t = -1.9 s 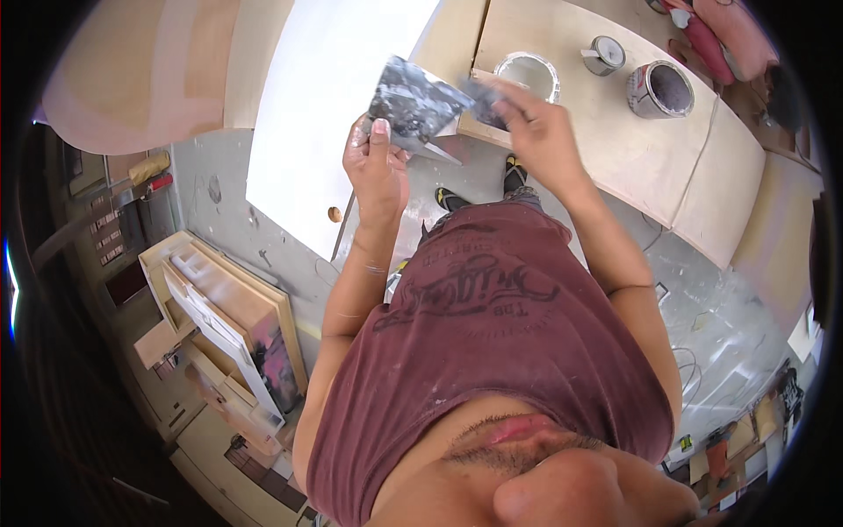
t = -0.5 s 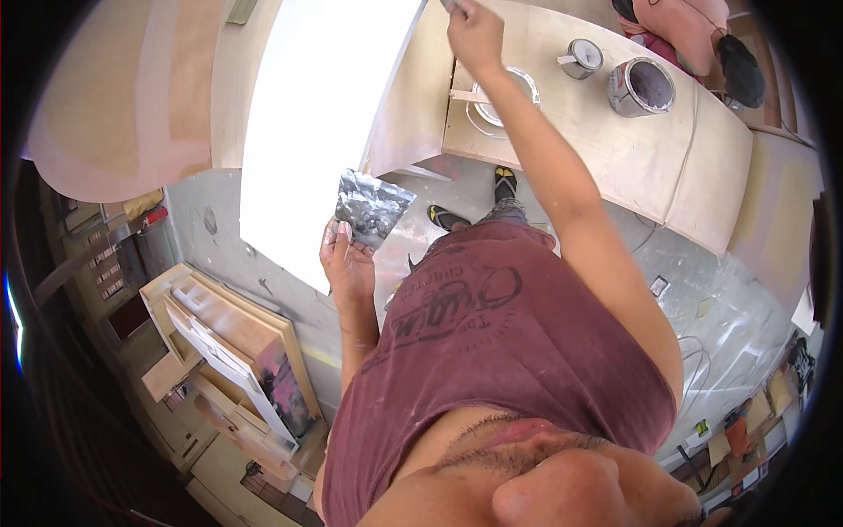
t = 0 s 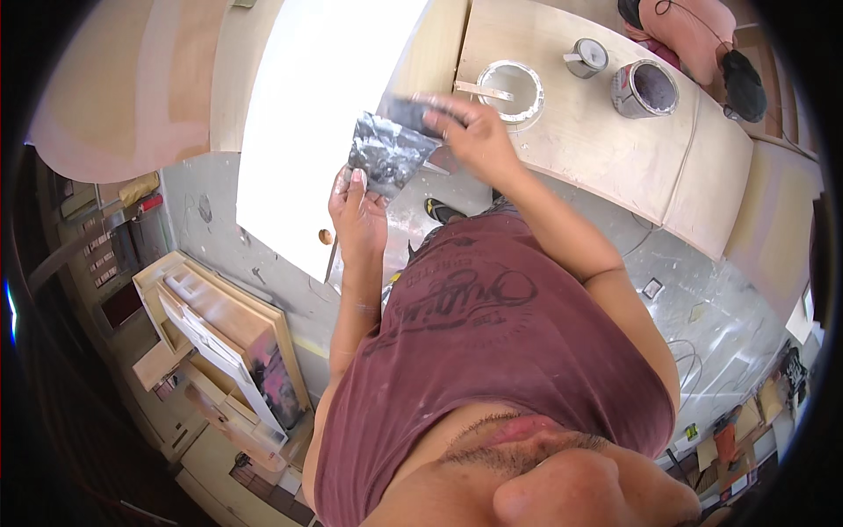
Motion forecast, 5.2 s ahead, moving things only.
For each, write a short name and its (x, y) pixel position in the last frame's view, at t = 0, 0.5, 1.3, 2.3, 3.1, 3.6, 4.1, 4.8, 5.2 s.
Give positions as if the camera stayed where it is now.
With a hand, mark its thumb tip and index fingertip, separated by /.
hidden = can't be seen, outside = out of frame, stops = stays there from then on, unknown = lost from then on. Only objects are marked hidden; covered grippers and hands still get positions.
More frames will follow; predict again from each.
putty-smeared metal scraper blade: (389, 153) (379, 165) (382, 178) (380, 146) (376, 206) (373, 204) (289, 278) (306, 284) (322, 291)
putty-smeared metal scraper blade: (411, 115) (470, 3) (441, 10) (444, 147) (412, 82) (406, 98) (477, 39) (464, 26) (460, 25)
left hand: (356, 172)/(359, 161) (345, 185)/(348, 175) (351, 192)/(353, 186) (351, 168)/(350, 148) (348, 217)/(349, 203) (347, 215)/(348, 201) (275, 283)/(280, 269) (297, 279)/(304, 278) (307, 283)/(316, 280)
right hand: (431, 113)/(418, 99) outside (450, 21)/(447, 6) (450, 127)/(452, 110) (425, 91)/(417, 73) (419, 111)/(411, 91) (495, 26)/(490, 13) (477, 15)/(470, 5) (461, 16)/(458, 4)

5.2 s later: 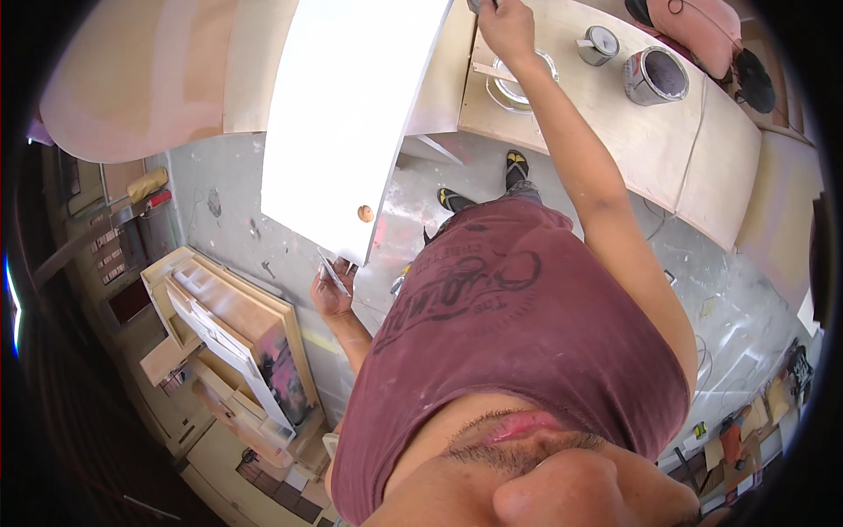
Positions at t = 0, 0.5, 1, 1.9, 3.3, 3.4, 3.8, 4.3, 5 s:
putty-smeared metal scraper blade: (335, 275) (332, 274) (299, 259) (408, 177) (358, 220) (367, 226) (376, 244) (438, 153) (501, 42)
putty-smeared metal scraper blade: (478, 5) (472, 30) (461, 89) (448, 133) (534, 58) (522, 73) (525, 85) (554, 38) (545, 20)
left hand: (319, 268)/(329, 264) (318, 271)/(330, 260) (290, 273)/(293, 257) (389, 182)/(385, 170) (329, 238)/(330, 228) (338, 246)/(339, 236) (350, 260)/(349, 248) (400, 165)/(400, 151) (461, 45)/(467, 32)
right hand: outside (483, 41)/(476, 23) (475, 87)/(473, 71) (457, 124)/(454, 98) (541, 65)/(538, 54) (535, 67)/(526, 58) (529, 73)/(528, 73) (571, 44)/(567, 32) (585, 62)/(559, 38)

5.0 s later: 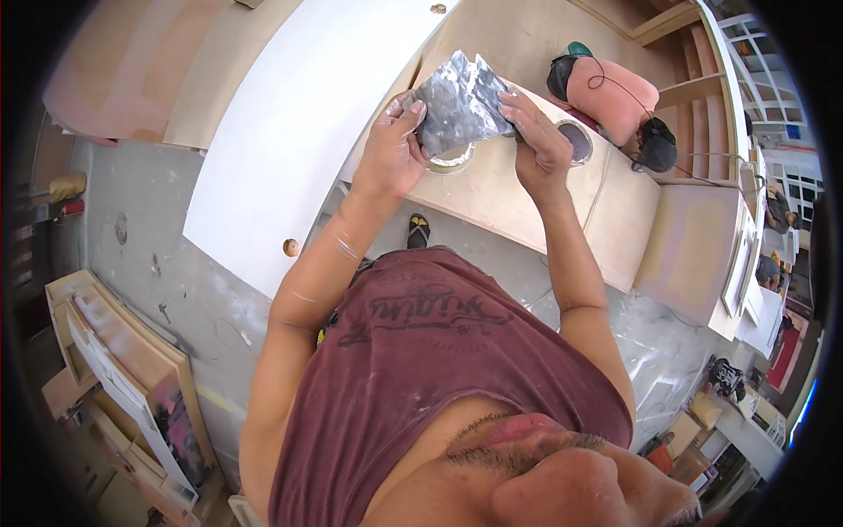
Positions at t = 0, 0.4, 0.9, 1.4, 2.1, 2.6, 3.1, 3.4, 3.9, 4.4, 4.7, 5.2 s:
putty-smeared metal scraper blade: (452, 105) (416, 106) (384, 148) (286, 243) (275, 251) (277, 249) (278, 249) (276, 249) (272, 251) stops
putty-smeared metal scraper blade: (493, 92) (483, 101) (436, 148) (401, 116) (408, 121) (413, 124) (358, 167) (394, 144) (383, 136) (403, 117) hidden hidden
left hand: (419, 103)/(425, 93) (384, 110)/(387, 97) (357, 152)/(359, 137) (253, 251)/(257, 236) (241, 258)/(247, 243) (246, 258)/(250, 242) (244, 261)/(249, 244) (242, 260)/(249, 243) (239, 262)/(245, 252) stops
right hand: (516, 129)/(502, 107) (496, 114)/(491, 96) (452, 146)/(455, 127) (411, 122)/(410, 109) (428, 106)/(426, 90) (419, 134)/(416, 118) (361, 187)/(361, 166) (413, 136)/(412, 125) (397, 151)/(400, 141) (414, 134)/(406, 118) (448, 55)/(454, 53) (372, 168)/(366, 157)

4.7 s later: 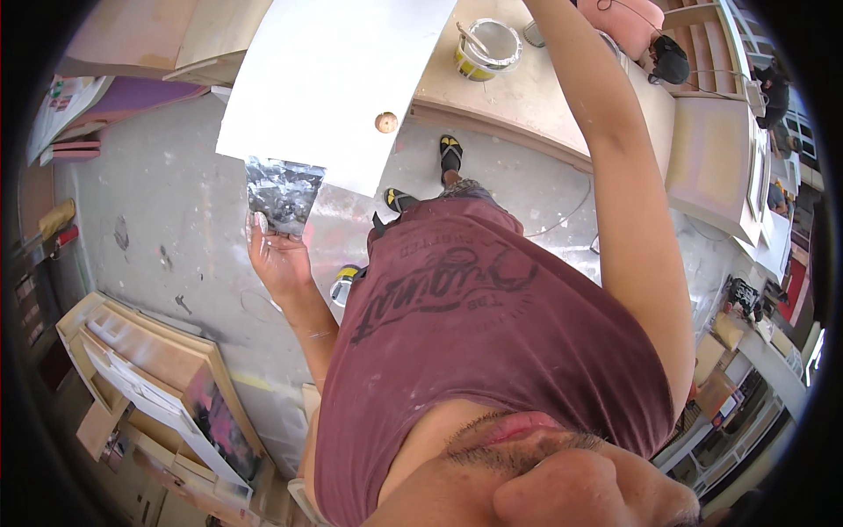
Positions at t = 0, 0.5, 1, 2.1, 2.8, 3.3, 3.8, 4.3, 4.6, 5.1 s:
putty-smeared metal scraper blade: (282, 194) (282, 188) (277, 200) (369, 123) (254, 235) (253, 237) (257, 234) (255, 234) (269, 220) (242, 190)
putty-smeared metal scraper blade: hidden hidden hidden (421, 119) hidden hidden hidden hidden (355, 136) (472, 29)
left hand: (252, 220)/(259, 204) (255, 213)/(260, 199) (256, 225)/(261, 209) (352, 145)/(353, 130) (237, 259)/(238, 250) (236, 266)/(235, 253) (240, 266)/(239, 253) (236, 265)/(237, 250) (242, 241)/(246, 225) (221, 209)/(225, 199)
right hand: outside (402, 71)/(393, 61) outside (423, 104)/(423, 87) outside outside (351, 142)/(340, 138) (407, 69)/(386, 56) (363, 172)/(341, 152) (489, 17)/(477, 17)

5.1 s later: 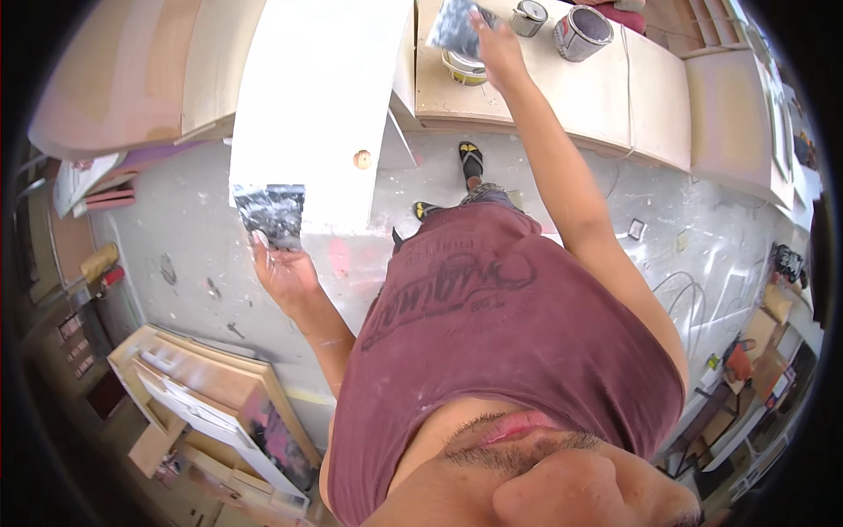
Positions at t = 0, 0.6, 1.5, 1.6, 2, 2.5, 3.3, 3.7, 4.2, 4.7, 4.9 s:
putty-smeared metal scraper blade: (270, 215) (282, 211) (289, 201) (287, 204) (283, 214) (277, 219) (285, 214) (287, 209) (293, 208) (378, 87) (350, 75)
putty-smeared metal scraper blade: (460, 29) (401, 43) (378, 137) (410, 86) hidden hidden hidden hidden outside (444, 87) (453, 51)
left hand: (252, 234)/(256, 224) (258, 236)/(259, 223) (258, 223)/(260, 210) (256, 225)/(258, 209) (259, 229)/(258, 225) (257, 235)/(258, 227) (262, 239)/(262, 221) (261, 237)/(261, 218) (267, 236)/(266, 219) (337, 103)/(335, 90) (320, 105)/(314, 92)
right hand: (472, 14)/(462, 16) (413, 51)/(407, 34) (401, 152)/(383, 131) (418, 97)/(408, 81) outside outside outside outside outside (442, 72)/(424, 68) (461, 33)/(451, 31)

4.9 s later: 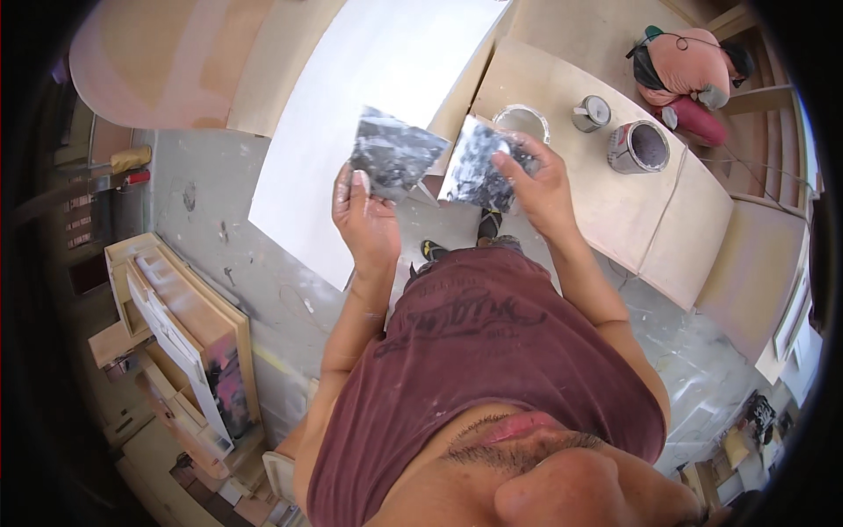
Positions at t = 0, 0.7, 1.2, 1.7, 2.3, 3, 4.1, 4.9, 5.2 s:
putty-smeared metal scraper blade: (393, 153) (395, 204) (387, 197) (383, 174) (343, 237) (306, 285) (301, 275) (319, 288) (315, 293)
putty-smeared metal scraper blade: (485, 165) (505, 49) outside (433, 187) (442, 30) hidden (320, 254) (263, 194) (268, 198)
left hand: (358, 174)/(359, 156) (364, 214)/(366, 200) (354, 210)/(358, 195) (349, 189)/(352, 179) (310, 254)/(316, 238) (292, 307)/(294, 296) (292, 293)/(293, 283) (308, 305)/(310, 292) (305, 311)/(307, 300)
right hand: (497, 153)/(493, 142) outside (533, 13)/(525, 9) (433, 180)/(419, 164) (425, 16)/(425, 6) outside (302, 242)/(311, 229) (264, 188)/(261, 190) (275, 193)/(270, 196)

